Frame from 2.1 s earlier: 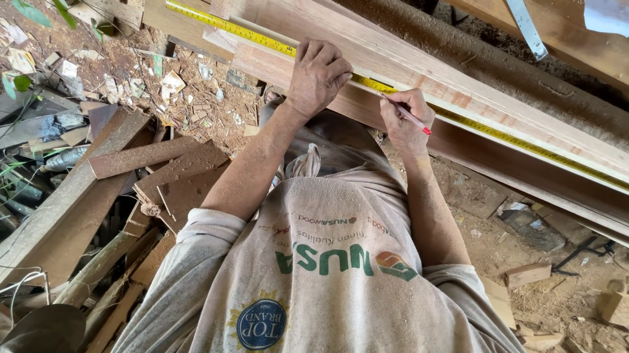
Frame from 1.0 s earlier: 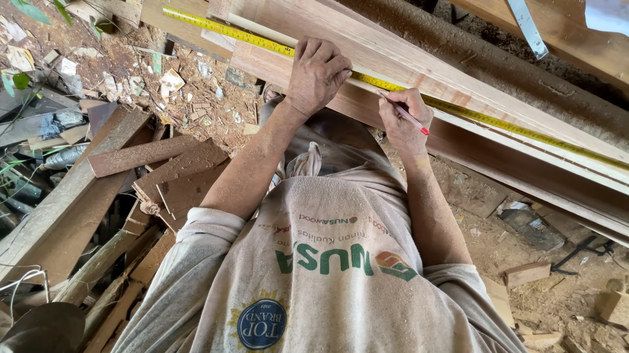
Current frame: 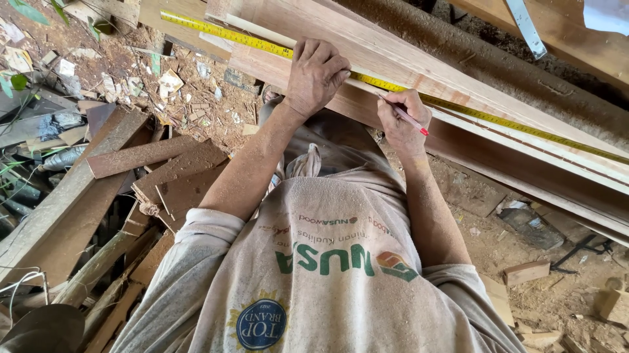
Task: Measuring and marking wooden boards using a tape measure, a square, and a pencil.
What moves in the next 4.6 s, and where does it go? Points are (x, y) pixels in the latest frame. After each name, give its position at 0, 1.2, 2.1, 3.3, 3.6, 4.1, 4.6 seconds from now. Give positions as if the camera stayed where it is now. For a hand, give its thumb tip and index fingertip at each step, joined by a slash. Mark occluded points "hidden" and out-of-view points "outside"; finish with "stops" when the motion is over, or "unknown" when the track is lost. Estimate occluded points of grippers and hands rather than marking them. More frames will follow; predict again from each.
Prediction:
yellow tape measure: (378, 83) (402, 32) stops
red-tipped pencil: (404, 115) (505, 5) (369, 124) (384, 132) (384, 130) (382, 129) (389, 131)
metal try square: (524, 24) outside (353, 102) (356, 109) stops
left hand: (353, 68)/(346, 66) (296, 60)/(290, 43) (347, 95)/(369, 62) (354, 93)/(377, 76) (354, 92)/(376, 77) (355, 93)/(376, 83) (352, 93)/(374, 84)
right hand: (384, 98)/(389, 100) (499, 29)/(522, 8) (350, 122)/(346, 125) (375, 107)/(377, 105) stops

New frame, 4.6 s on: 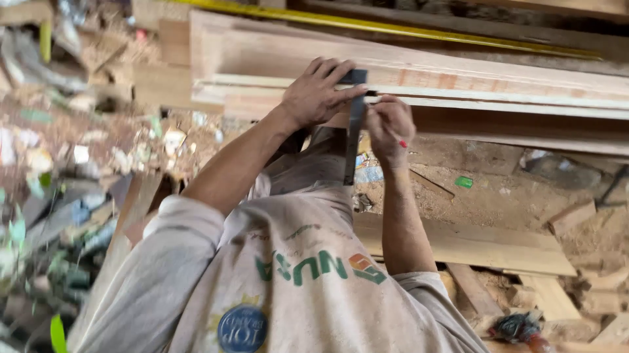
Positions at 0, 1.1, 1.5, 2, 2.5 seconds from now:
red-tipped pencil: (392, 130) (461, 112) (443, 113) (486, 111) (495, 62)
metal try square: (356, 116) outside outside outside outside
long pale grooved board: (467, 100) (541, 110) (529, 110) (507, 101) (476, 55)
left hand: (346, 106)/(364, 91) outside outside (370, 105)/(373, 81) (354, 40)/(327, 21)
right hand: (371, 111)/(370, 113) (454, 128)/(467, 106) (459, 117)/(459, 108) (491, 118)/(499, 107) (488, 87)/(496, 55)

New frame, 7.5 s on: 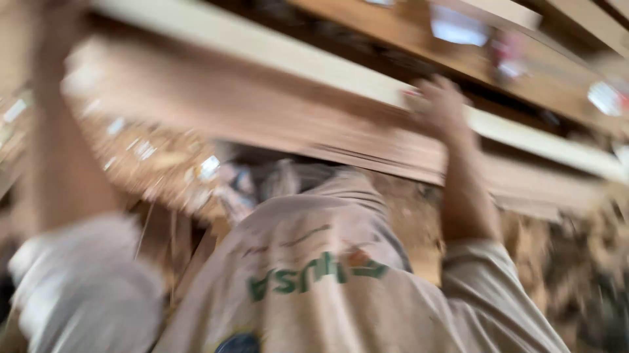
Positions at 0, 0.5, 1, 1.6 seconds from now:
red-tipped pencil: (411, 95) (399, 90) (383, 87) (361, 84)
long pale grooved board: (378, 86) (369, 87) (376, 90) (340, 84)
right hand: (408, 112)/(414, 87) (402, 107)/(405, 87) (405, 101)/(401, 96) (352, 109)/(366, 82)

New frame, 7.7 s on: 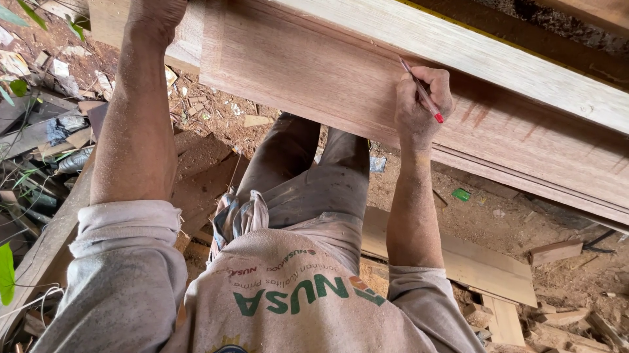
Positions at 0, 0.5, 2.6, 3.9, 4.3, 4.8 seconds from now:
red-tipped pencil: (422, 90) (424, 92) outside (368, 141) (375, 145) (377, 147)
metal try square: hidden hidden outside (373, 96) (373, 105) (373, 105)
long pale grooved board: (486, 61) (488, 63) hidden (504, 40) stops
right hand: (409, 73)/(413, 73) (416, 82)/(414, 82) outside (365, 143)/(370, 133) (367, 140)/(370, 139) (368, 140)/(371, 140)

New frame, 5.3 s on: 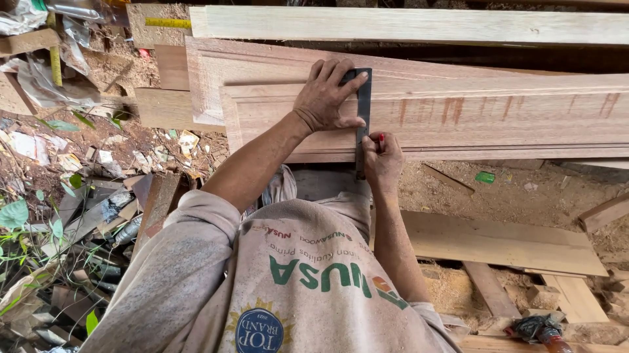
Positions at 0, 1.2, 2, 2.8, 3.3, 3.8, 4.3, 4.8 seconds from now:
red-tipped pencil: (381, 141) (380, 142) (398, 138) (386, 132) (386, 133) (387, 149) (379, 136) (407, 98)
metal try square: (364, 111) (362, 110) (362, 111) (360, 112) (361, 112) (362, 109) (358, 112) (375, 66)
left hand: (366, 126)/(364, 76) (365, 114)/(360, 72) (365, 115)/(359, 75) (365, 114)/(359, 75) (365, 114)/(359, 75) (358, 113)/(361, 75) (361, 86)/(361, 60) (355, 75)/(341, 40)
right hand: (368, 138)/(370, 141) (365, 136)/(367, 142) (390, 132)/(382, 137) (379, 123)/(380, 115) (379, 123)/(379, 117) (375, 121)/(374, 117) (378, 133)/(379, 131) (391, 108)/(395, 107)

